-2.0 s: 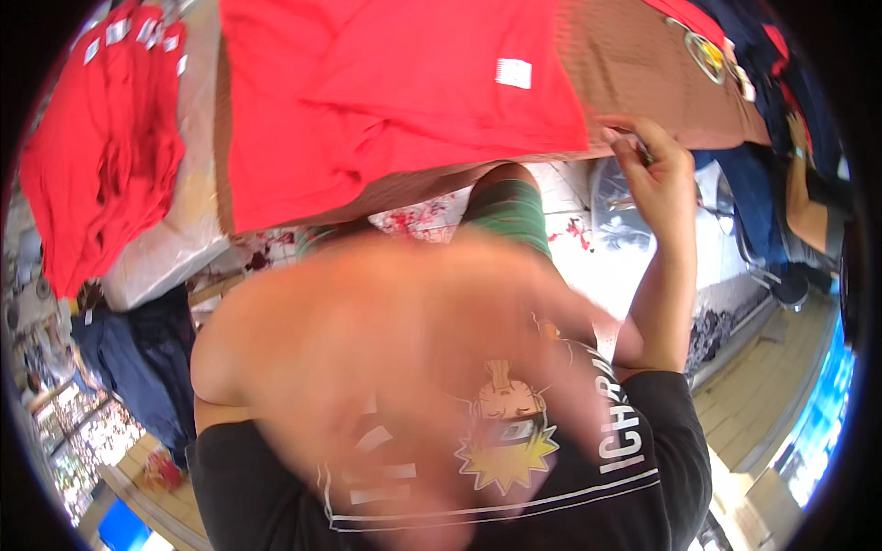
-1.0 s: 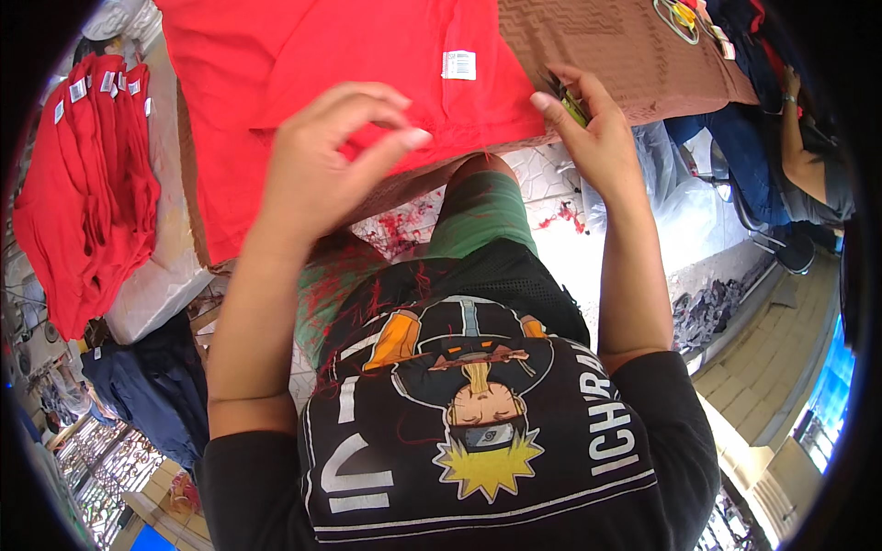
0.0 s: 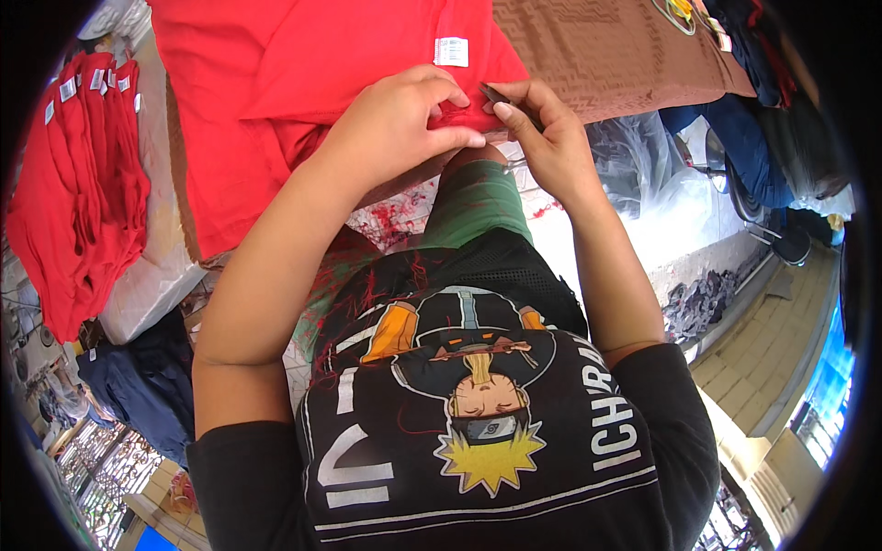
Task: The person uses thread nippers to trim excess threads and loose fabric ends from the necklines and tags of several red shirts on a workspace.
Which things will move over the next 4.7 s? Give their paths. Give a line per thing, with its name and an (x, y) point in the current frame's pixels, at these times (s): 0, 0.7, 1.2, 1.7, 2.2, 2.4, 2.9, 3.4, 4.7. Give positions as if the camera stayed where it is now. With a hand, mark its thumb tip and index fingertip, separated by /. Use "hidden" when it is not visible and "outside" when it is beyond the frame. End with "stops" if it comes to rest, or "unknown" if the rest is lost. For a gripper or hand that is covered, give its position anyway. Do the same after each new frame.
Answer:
red shirt: (324, 76) (319, 79) (314, 82) (311, 66) (314, 78) (310, 84) (309, 87) (313, 93) (316, 89)
thread nippers: (499, 101) (503, 108) (494, 103) (534, 93) (485, 102) (484, 104) (471, 107) (480, 96) (469, 108)
left hand: (461, 120)/(455, 106) (456, 89)/(449, 90) (458, 90)/(450, 88) (417, 125)/(408, 92) (439, 93)/(431, 91) (436, 81)/(431, 78) (444, 79)/(431, 79) (443, 101)/(417, 86) (413, 97)/(407, 97)
right hand: (497, 109)/(493, 93) (497, 114)/(490, 98) (488, 109)/(485, 96) (521, 101)/(517, 85) (482, 108)/(473, 99) (480, 110)/(472, 99) (467, 112)/(466, 97) (467, 103)/(468, 83) (459, 114)/(455, 101)

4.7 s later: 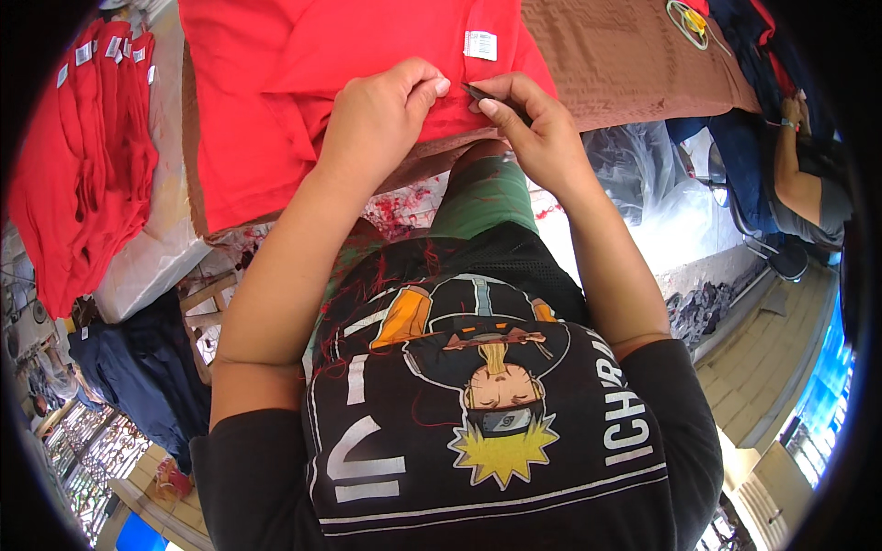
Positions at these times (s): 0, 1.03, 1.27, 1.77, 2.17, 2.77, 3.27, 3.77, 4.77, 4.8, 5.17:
red shirt: (342, 69) (330, 68) (328, 60) (342, 75) (341, 71) (340, 81) (343, 73) (327, 59) stops
thread nippers: (492, 101) (490, 99) (480, 100) (482, 98) (478, 99) (506, 88) (498, 102) (525, 87) (530, 73) (534, 69) (533, 61)
left hand: (439, 85)/(431, 86) (446, 74)/(437, 76) (442, 101)/(431, 100) (437, 110)/(430, 89) (425, 83)/(421, 87) (453, 136)/(440, 104) (443, 99)/(439, 93) (459, 154)/(453, 161) (319, 83)/(309, 81) (309, 91)/(301, 90) (276, 351)/(267, 351)
right hand: (482, 106)/(479, 93) (479, 103)/(475, 91) (483, 105)/(482, 89) (473, 103)/(470, 90) (470, 108)/(465, 93) (494, 95)/(495, 75) (488, 110)/(486, 90) (514, 95)/(516, 75) (519, 82)/(519, 61) (524, 79)/(525, 59) (524, 70)/(522, 49)

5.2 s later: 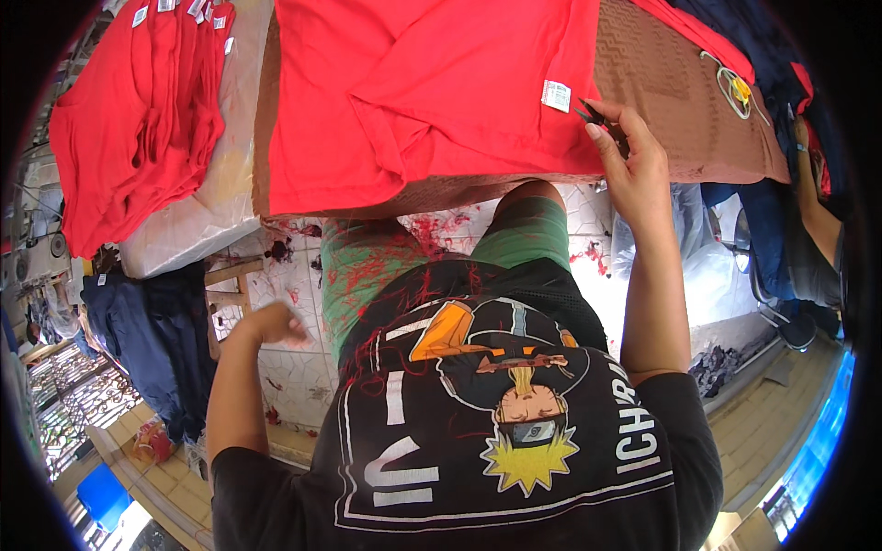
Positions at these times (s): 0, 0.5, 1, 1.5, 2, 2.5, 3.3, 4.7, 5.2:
red shirt: (427, 83) (443, 81) (463, 70) (492, 56) (486, 57) (481, 56) (458, 56) (431, 87) (465, 80)
thread nippers: (601, 120) (573, 171) (608, 171) (641, 129) (600, 129) (598, 131) (571, 122) (547, 81) (748, 152)
left hand: (299, 341)/(290, 339) (419, 192)/(422, 177) (440, 91)/(441, 82) (546, 114)/(560, 99) (560, 106)/(557, 102) (539, 123)/(533, 110) (526, 81)/(529, 89) (500, 199)/(492, 193) (422, 311)/(423, 300)
right hand: (592, 127)/(593, 107) (568, 179)/(572, 148) (595, 172)/(596, 144) (620, 128)/(632, 111) (586, 129)/(587, 118) (587, 132)/(587, 117) (561, 124)/(560, 110) (518, 85)/(528, 78) (729, 133)/(735, 120)

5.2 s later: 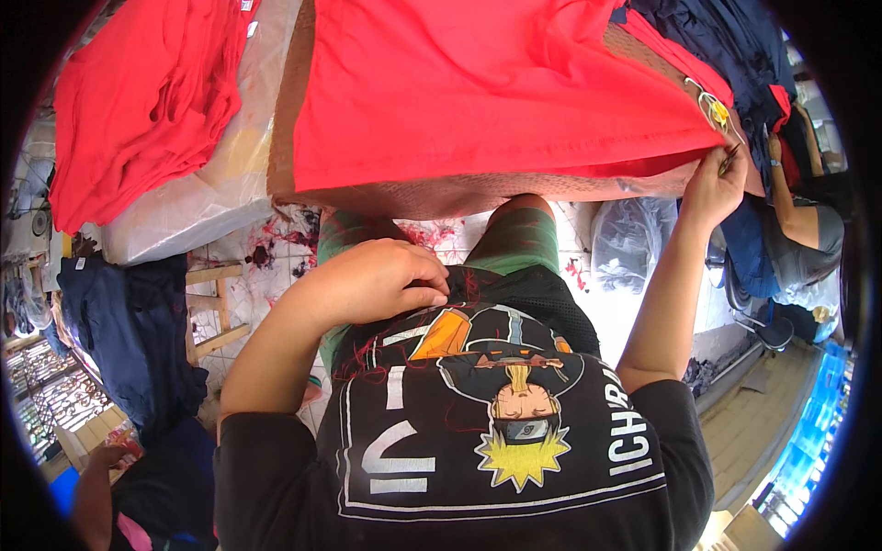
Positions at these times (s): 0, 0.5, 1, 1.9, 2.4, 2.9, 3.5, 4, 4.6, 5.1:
red shirt: (475, 90) (470, 69) (470, 58) (444, 79) (458, 58) (449, 65) (447, 71) (447, 71) (467, 64) (468, 79)
thread nippers: (726, 160) (651, 113) (530, 71) (396, 269) (390, 115) (383, 130) (365, 106) (474, 112) (618, 95) (553, 64)
left hand: (439, 299)/(436, 289) (413, 56)/(408, 39) (400, 104)/(397, 112) (304, 185)/(299, 181) (351, 144)/(341, 128) (335, 129)/(336, 130) (296, 181)/(299, 187) (313, 190)/(311, 160) (331, 120)/(332, 94) (323, 107)/(325, 98)
right hand: (710, 144)/(714, 134) (706, 485)/(677, 502) (505, 79)/(505, 73) (389, 288)/(367, 253) (374, 126)/(375, 105) (379, 138)/(369, 125) (374, 113)/(367, 98) (439, 134)/(442, 99) (567, 71)/(562, 74) (530, 58)/(555, 47)

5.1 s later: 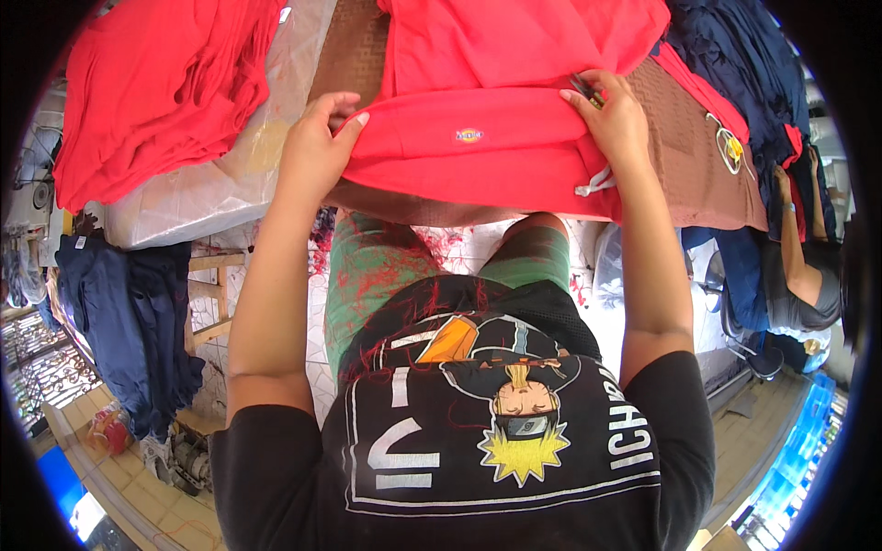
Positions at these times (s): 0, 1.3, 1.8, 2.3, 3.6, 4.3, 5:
thread nippers: (587, 91) (471, 133) (473, 133) (472, 144) (530, 145) (508, 151) (488, 173)
left hand: (356, 110)/(358, 100) (434, 123)/(432, 118) (429, 157)/(425, 138) (425, 130)/(423, 133) (454, 182)/(449, 159) (455, 161)/(450, 159) (451, 176)/(440, 171)
right hand: (566, 84)/(591, 75) (472, 140)/(469, 126) (471, 139)/(469, 127) (474, 147)/(466, 135) (518, 147)/(508, 129) (495, 159)/(496, 140) (481, 183)/(494, 166)

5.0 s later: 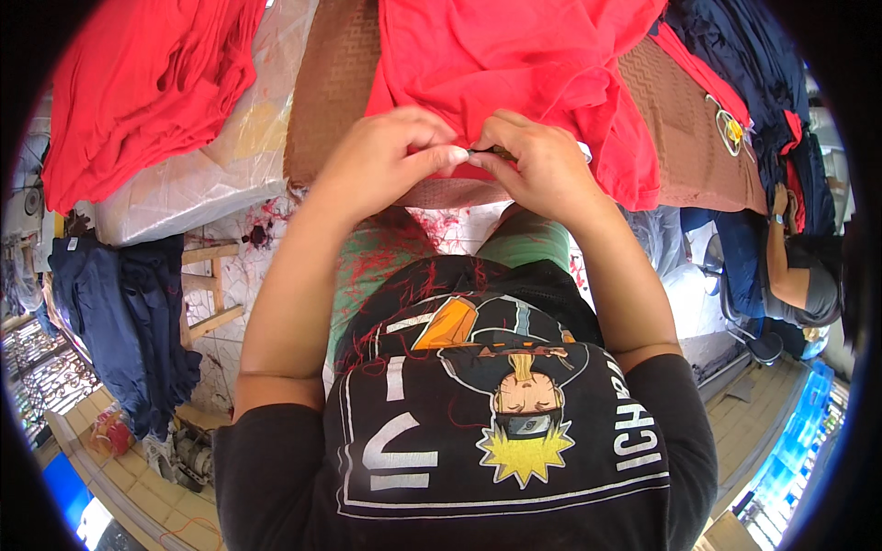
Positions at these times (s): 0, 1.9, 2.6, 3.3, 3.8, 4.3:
red shirt: (510, 83) (460, 38) (481, 30) (473, 46) (441, 60) (440, 62)
thread nippers: (488, 150) (650, 139) (651, 149) (621, 115) (594, 135) (584, 140)
left hand: (448, 153)/(437, 148) (484, 23)/(481, 3) (451, 180)/(464, 166) (405, 69)/(402, 67) (539, 153)/(557, 108) (553, 139)/(555, 123)
right hand: (481, 160)/(494, 142) (625, 132)/(630, 130) (635, 143)/(635, 138) (591, 103)/(580, 112) (561, 134)/(551, 128) (565, 136)/(566, 131)

